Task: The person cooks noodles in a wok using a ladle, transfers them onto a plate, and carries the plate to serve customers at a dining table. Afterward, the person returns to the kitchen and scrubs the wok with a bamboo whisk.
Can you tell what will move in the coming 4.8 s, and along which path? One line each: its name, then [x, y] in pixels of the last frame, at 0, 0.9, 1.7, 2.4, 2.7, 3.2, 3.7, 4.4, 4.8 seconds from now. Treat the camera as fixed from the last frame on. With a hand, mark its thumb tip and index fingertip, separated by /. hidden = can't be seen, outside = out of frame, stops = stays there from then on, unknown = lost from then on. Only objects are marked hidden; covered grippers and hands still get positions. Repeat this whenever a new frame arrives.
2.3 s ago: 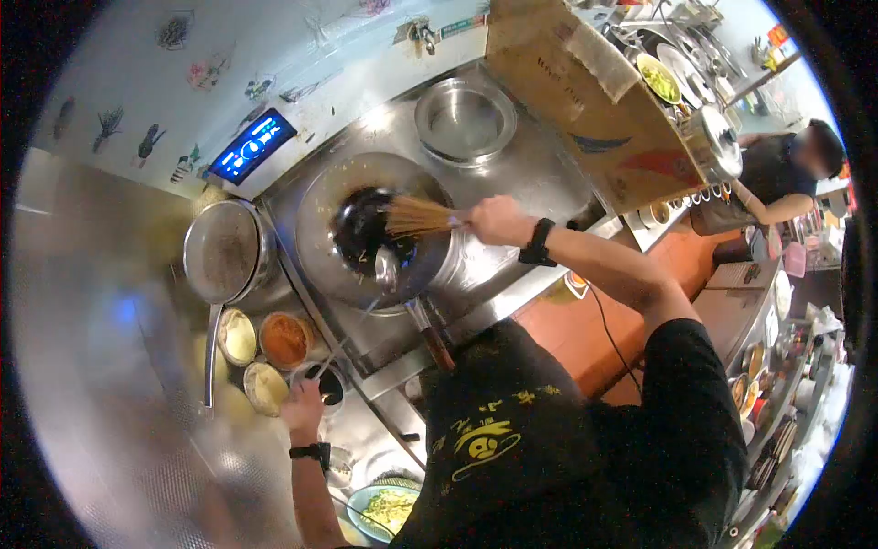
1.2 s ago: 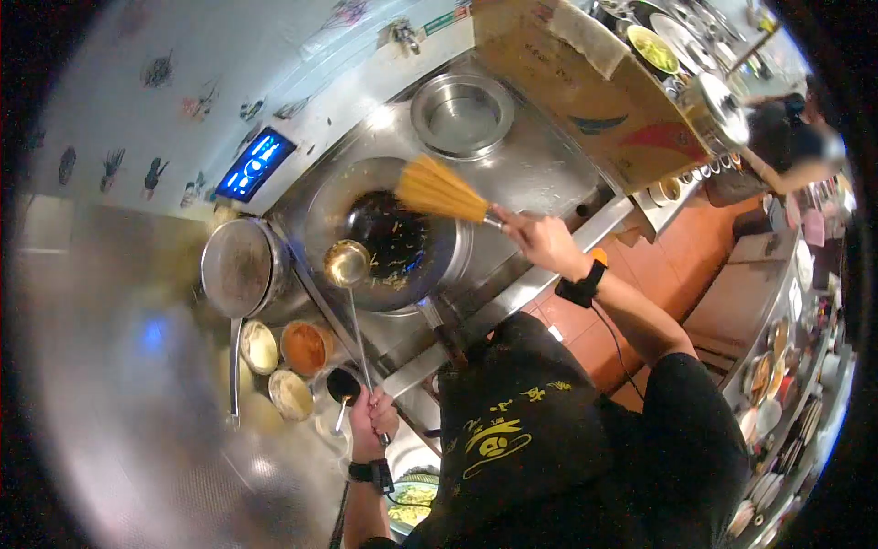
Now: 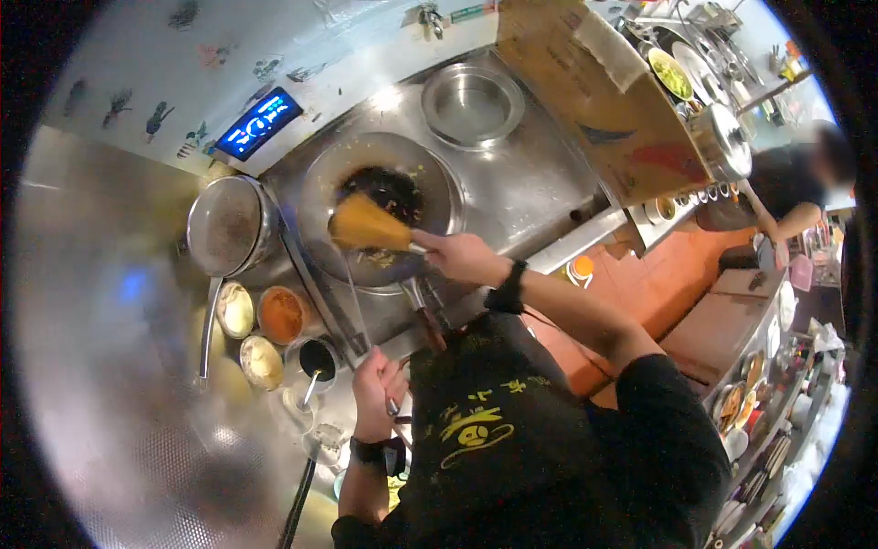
bamboo wok whisk: [381, 229] [379, 237] [368, 202] [336, 165] [336, 197] [335, 188] [325, 192] [376, 222] [323, 221]
long metal ladle: [351, 281] [355, 291] [243, 250] stops
left hand: [372, 352]/[377, 376] [368, 353]/[372, 374] [273, 308]/[278, 298] [410, 337]/[418, 337] [432, 318]/[439, 322] [429, 326]/[430, 327] [427, 321]/[428, 322] [422, 319]/[420, 324] [422, 363]/[418, 366]
right hand: [440, 257]/[426, 234] [441, 250]/[421, 226] [403, 230]/[402, 224] [359, 206]/[356, 189] [365, 221]/[358, 202] [368, 217]/[361, 202] [359, 220]/[352, 207] [411, 231]/[402, 218] [382, 254]/[367, 230]

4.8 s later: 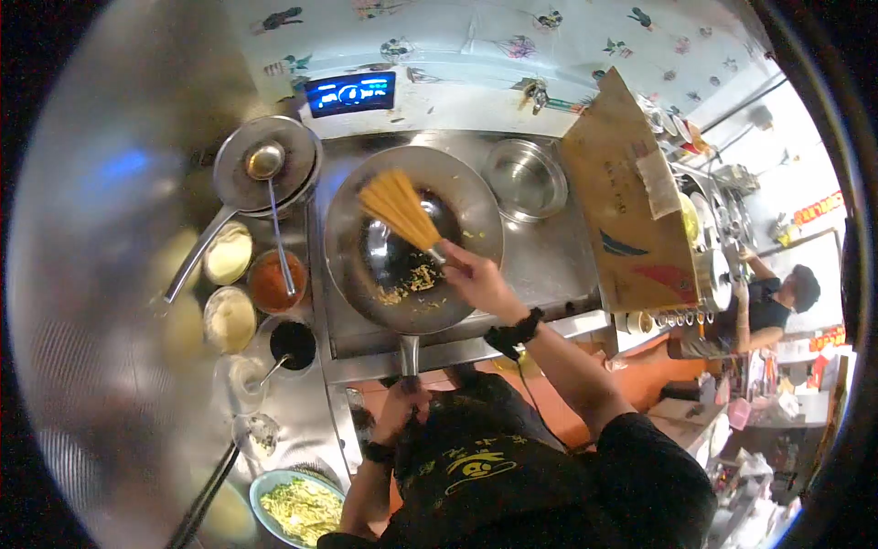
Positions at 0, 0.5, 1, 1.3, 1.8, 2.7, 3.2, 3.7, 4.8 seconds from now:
bamboo wok whisk: [407, 218] [440, 414] outside outside outside outside [372, 546] [369, 548] [345, 509]
steel wok with long handle: [413, 242] [363, 382] outside outside outside outside outside outside [342, 516]
left hand: [427, 393]/[422, 395] [518, 492]/[515, 496] outside outside outside outside outside outside [398, 509]/[398, 512]
right hand: [450, 276]/[445, 247] [520, 399]/[496, 396] outside outside outside [389, 548]/outside [383, 525]/[374, 536] [381, 532]/[374, 541] [361, 497]/[351, 502]

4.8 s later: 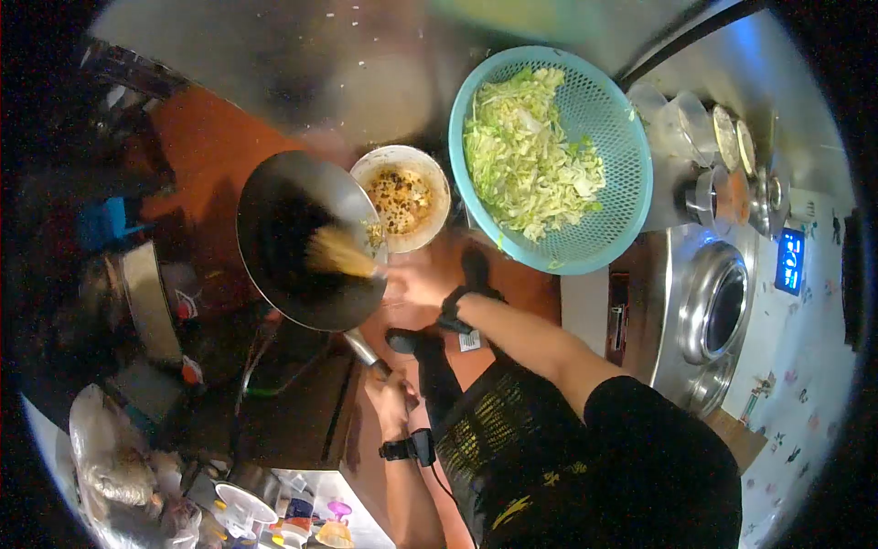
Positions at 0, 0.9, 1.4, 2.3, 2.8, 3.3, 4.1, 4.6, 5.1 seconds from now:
bamboo wok whisk: [351, 258] [401, 223] [370, 244] [409, 218] [382, 237] [332, 262] [367, 278] [419, 217] [432, 265]
steel wok with long handle: [310, 243] [323, 234] [320, 239] [320, 246] [320, 256] [326, 259] [326, 264] [319, 264] [310, 265]
left hand: [400, 370]/[394, 371] [414, 344]/[407, 346] [414, 352]/[401, 353] [408, 360]/[401, 360] [409, 367]/[403, 371] [420, 375]/[410, 376] [414, 379]/[413, 386] [409, 381]/[398, 383] [403, 381]/[393, 383]
right hand: [389, 288]/[373, 269] [429, 262]/[419, 237] [419, 279]/[404, 259] [428, 265]/[419, 241] [421, 273]/[410, 245] [383, 288]/[363, 271] [425, 301]/[410, 280] [454, 268]/[440, 245] [450, 285]/[448, 279]

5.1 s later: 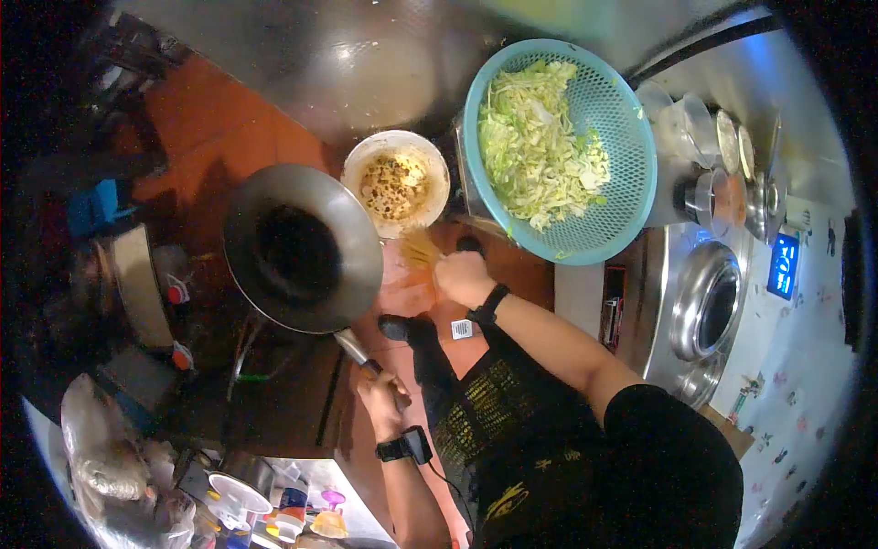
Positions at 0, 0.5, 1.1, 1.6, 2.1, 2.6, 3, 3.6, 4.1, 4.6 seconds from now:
bamboo wok whisk: [425, 253] [338, 296] [410, 191] [409, 217] [391, 235] [370, 209] [403, 175] [414, 222] [425, 254] [577, 310]
steel wok with long handle: [303, 250] [338, 254] [331, 273] [326, 295] [331, 300] [353, 301] [329, 315] [316, 338] [327, 345] [323, 385]
left hand: [394, 368]/[385, 370] [414, 386]/[405, 384] [407, 403]/[400, 403] [389, 426]/[387, 426] [398, 424]/[392, 422] [411, 420]/[406, 430] [398, 434]/[391, 434] [392, 459]/[389, 460] [403, 474]/[408, 470] [390, 494]/[395, 489]
right hand: [443, 273]/[442, 267] [360, 322]/[356, 324] [393, 245]/[400, 226] [464, 279]/[461, 252] [434, 280]/[430, 255] [385, 260]/[388, 239] [434, 246]/[443, 215] [453, 280]/[461, 269] [471, 299]/[476, 287] [572, 347]/[571, 352]

